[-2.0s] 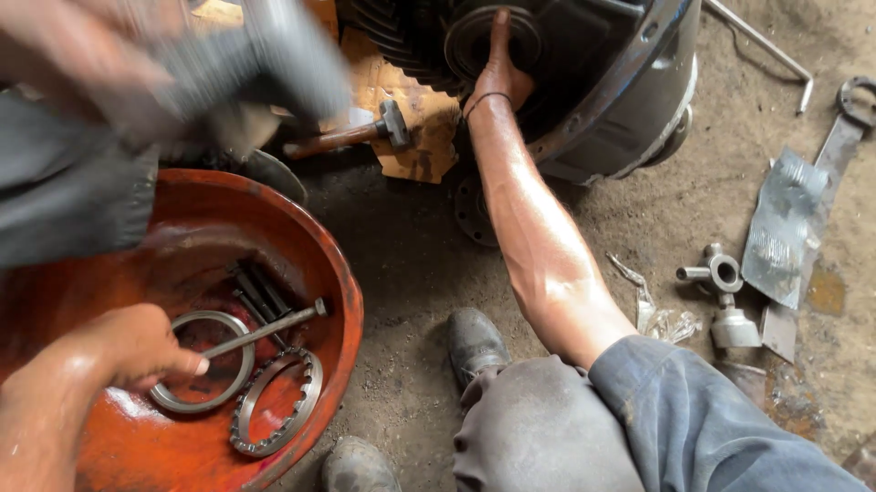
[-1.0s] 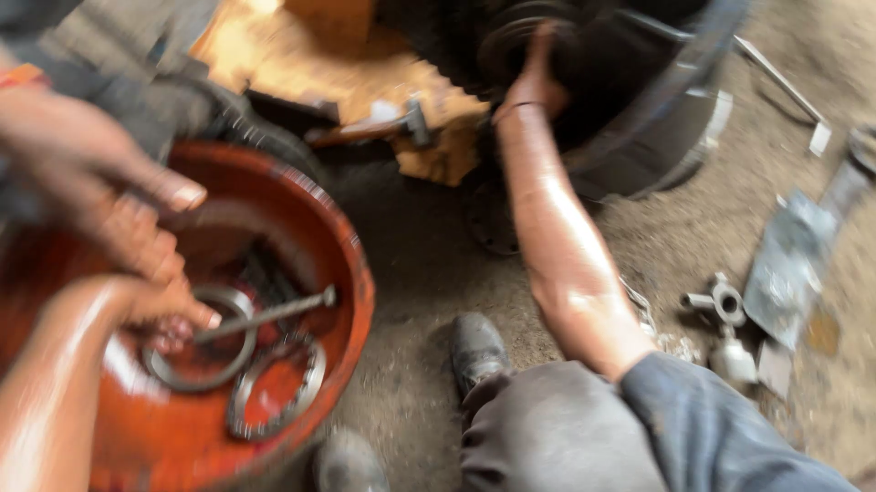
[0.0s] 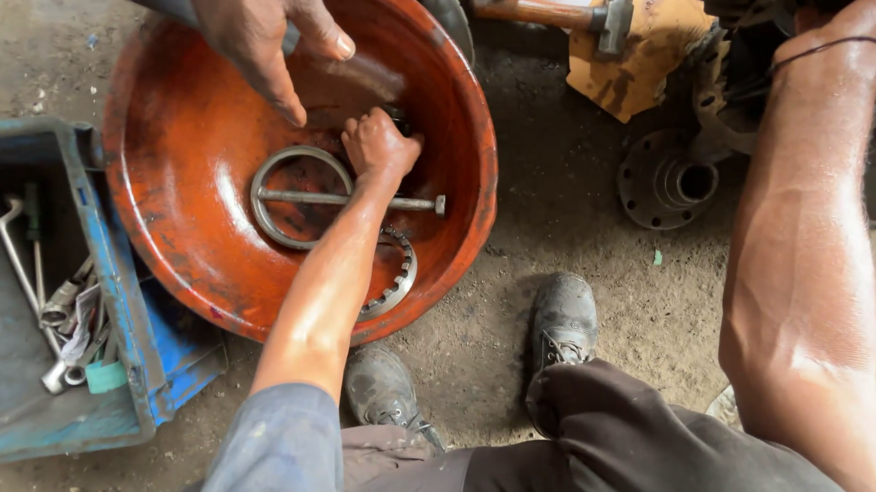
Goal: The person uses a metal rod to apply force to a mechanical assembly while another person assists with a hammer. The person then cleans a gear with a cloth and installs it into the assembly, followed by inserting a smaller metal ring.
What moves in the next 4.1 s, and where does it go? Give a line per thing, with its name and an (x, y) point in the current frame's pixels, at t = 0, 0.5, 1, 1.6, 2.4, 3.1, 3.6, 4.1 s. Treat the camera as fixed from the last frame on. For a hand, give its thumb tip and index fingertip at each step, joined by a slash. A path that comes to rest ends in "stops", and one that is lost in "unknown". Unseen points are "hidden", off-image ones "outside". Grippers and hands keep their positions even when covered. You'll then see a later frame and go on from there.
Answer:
thick steel hex bolt: (396, 198) (372, 164) (267, 132) (494, 222) hidden hidden hidden hidden
thick steel hex bolt: (422, 215) (413, 176) hidden hidden hidden hidden hidden hidden
left hand: (411, 140)/(386, 129) (362, 98)/(371, 103) (316, 64)/(337, 64) (471, 79)/(475, 53) outside outside (406, 155)/(413, 143) (385, 127)/(393, 119)
right hand: outside/(850, 26) outside/(875, 13) outside/(856, 17) outside/(867, 13) outside/(867, 19) outside/(864, 32) outside outside/(873, 54)

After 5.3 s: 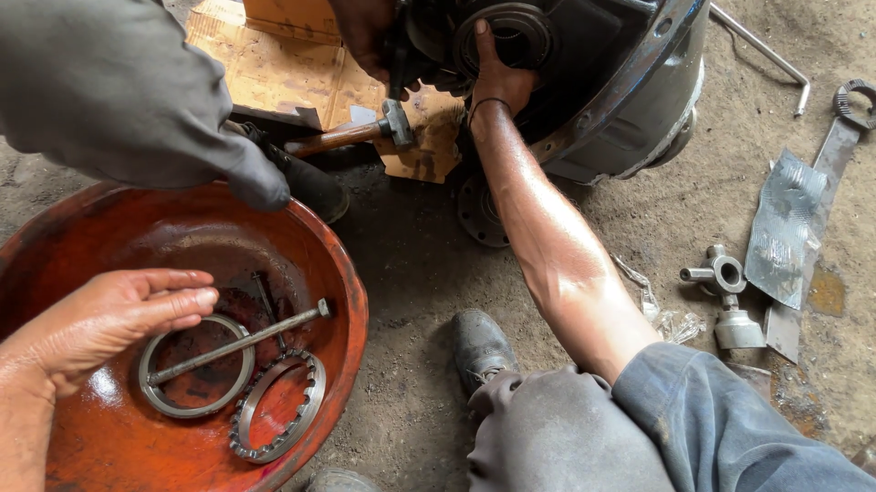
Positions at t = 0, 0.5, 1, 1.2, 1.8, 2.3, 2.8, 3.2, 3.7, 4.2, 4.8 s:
left hand: (205, 295)/(207, 290) (245, 333)/(232, 321) (242, 333)/(222, 328) (237, 336)/(222, 331) (233, 336)/(221, 332) (225, 333)/(211, 328) (223, 328)/(208, 324) (223, 331)/(213, 329) (218, 332)/(207, 333) (209, 330)/(188, 332) (206, 332)/(190, 339)

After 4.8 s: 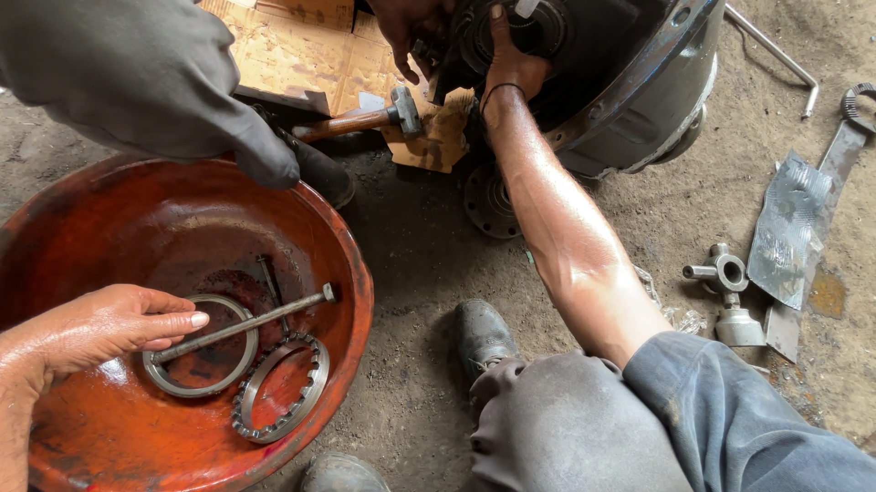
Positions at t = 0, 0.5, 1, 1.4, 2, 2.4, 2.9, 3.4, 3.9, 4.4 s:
left hand: (207, 318)/(189, 325) (207, 318)/(190, 323) (212, 316)/(198, 329) (211, 316)/(197, 323) (333, 272)/(332, 261) outside outside outside outside outside
right hand: (497, 18)/(505, 57) (497, 19)/(509, 58) (496, 17)/(523, 53) (498, 21)/(521, 56) (481, 27)/(502, 60) (477, 44)/(525, 90) (484, 64)/(529, 98) (490, 75)/(509, 95) (488, 86)/(501, 101) (487, 81)/(513, 105)

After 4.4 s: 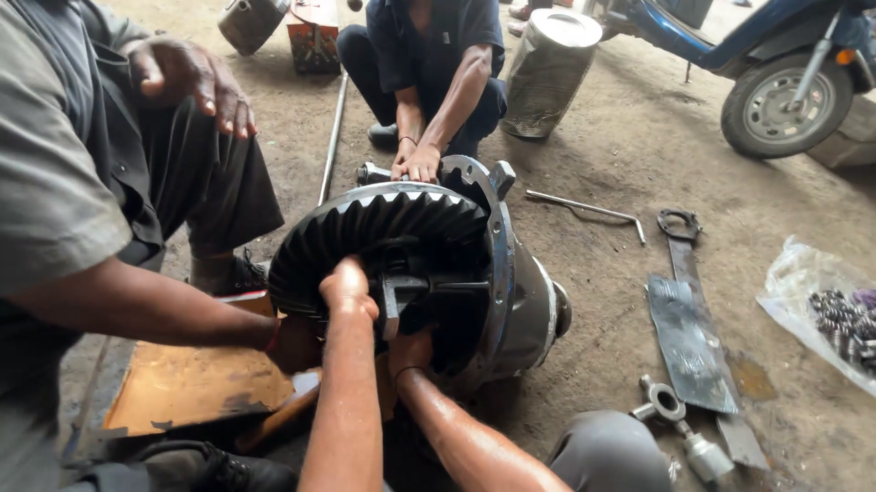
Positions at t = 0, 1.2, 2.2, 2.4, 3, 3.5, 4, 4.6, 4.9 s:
thick steel hex bolt: hidden (384, 293) (365, 292) (363, 289) (371, 293) (365, 296) stops
left hand: (356, 244)/(361, 248) (333, 260)/(363, 267) (317, 258)/(334, 254) (314, 260)/(345, 251) (324, 253)/(355, 250) (315, 259)/(330, 251) (303, 260)/(336, 248) (305, 254)/(337, 240) (307, 257)/(340, 250)
right hand: (391, 321)/(423, 323) (400, 333)/(434, 341) (382, 329)/(434, 332) (388, 323)/(427, 330) (395, 331)/(432, 335) (380, 332)/(419, 328) (388, 326)/(425, 331) (373, 324)/(428, 327) (371, 327)/(432, 332)

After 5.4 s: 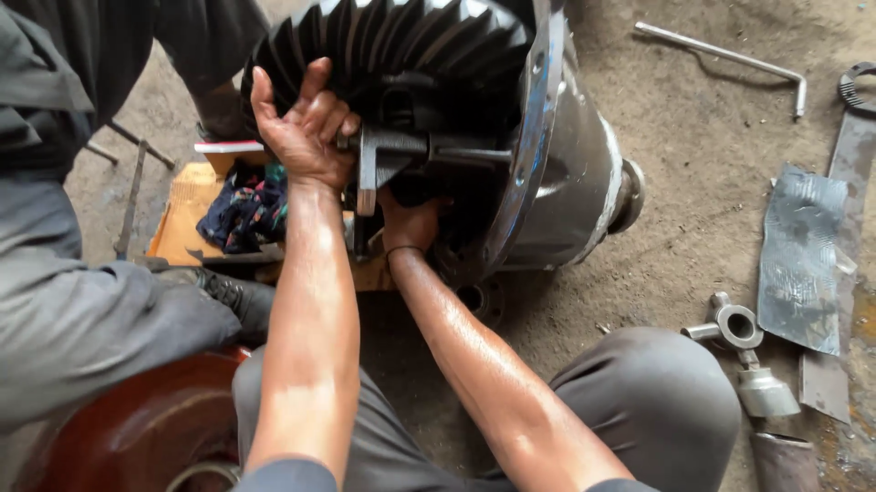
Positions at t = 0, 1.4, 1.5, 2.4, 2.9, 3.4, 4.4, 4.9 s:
left hand: (252, 75)/(331, 69) (294, 72)/(343, 74) (295, 71)/(342, 78) (261, 75)/(322, 83) (309, 88)/(306, 128) (327, 127)/(334, 161) (333, 131)/(333, 129) (344, 121)/(341, 114)

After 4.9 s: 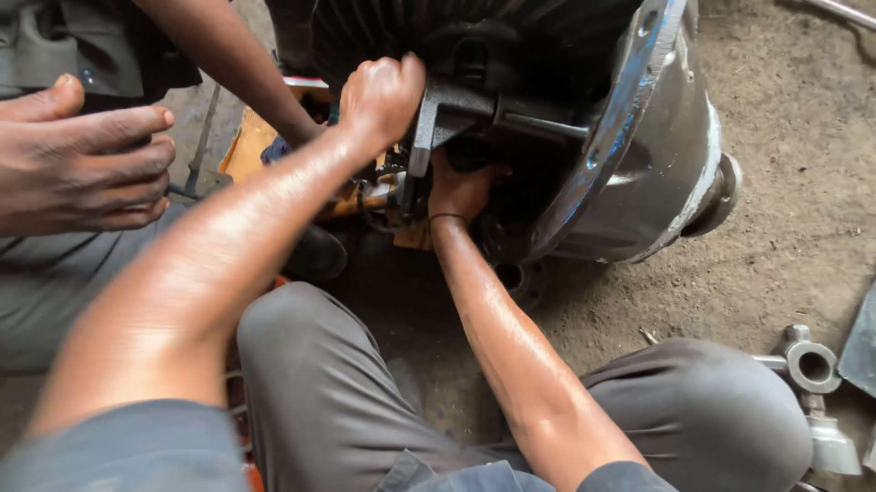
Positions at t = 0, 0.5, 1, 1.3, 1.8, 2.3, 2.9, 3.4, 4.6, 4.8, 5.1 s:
left hand: (410, 79)/(408, 70) (413, 59)/(411, 89) (424, 64)/(418, 72) (424, 63)/(419, 66) (408, 80)/(408, 89) (428, 87)/(422, 111) (412, 78)/(416, 78) (361, 122)/(360, 155) (395, 153)/(388, 143) (377, 138)/(374, 159) (376, 130)/(375, 145)
right hand: (435, 151)/(511, 172) (435, 148)/(515, 170) (437, 149)/(515, 171) (437, 150)/(515, 171) (438, 151)/(517, 172) (447, 149)/(526, 169) (448, 146)/(522, 165) (441, 147)/(521, 162) (423, 142)/(489, 150) (422, 142)/(492, 151) (425, 138)/(497, 151)

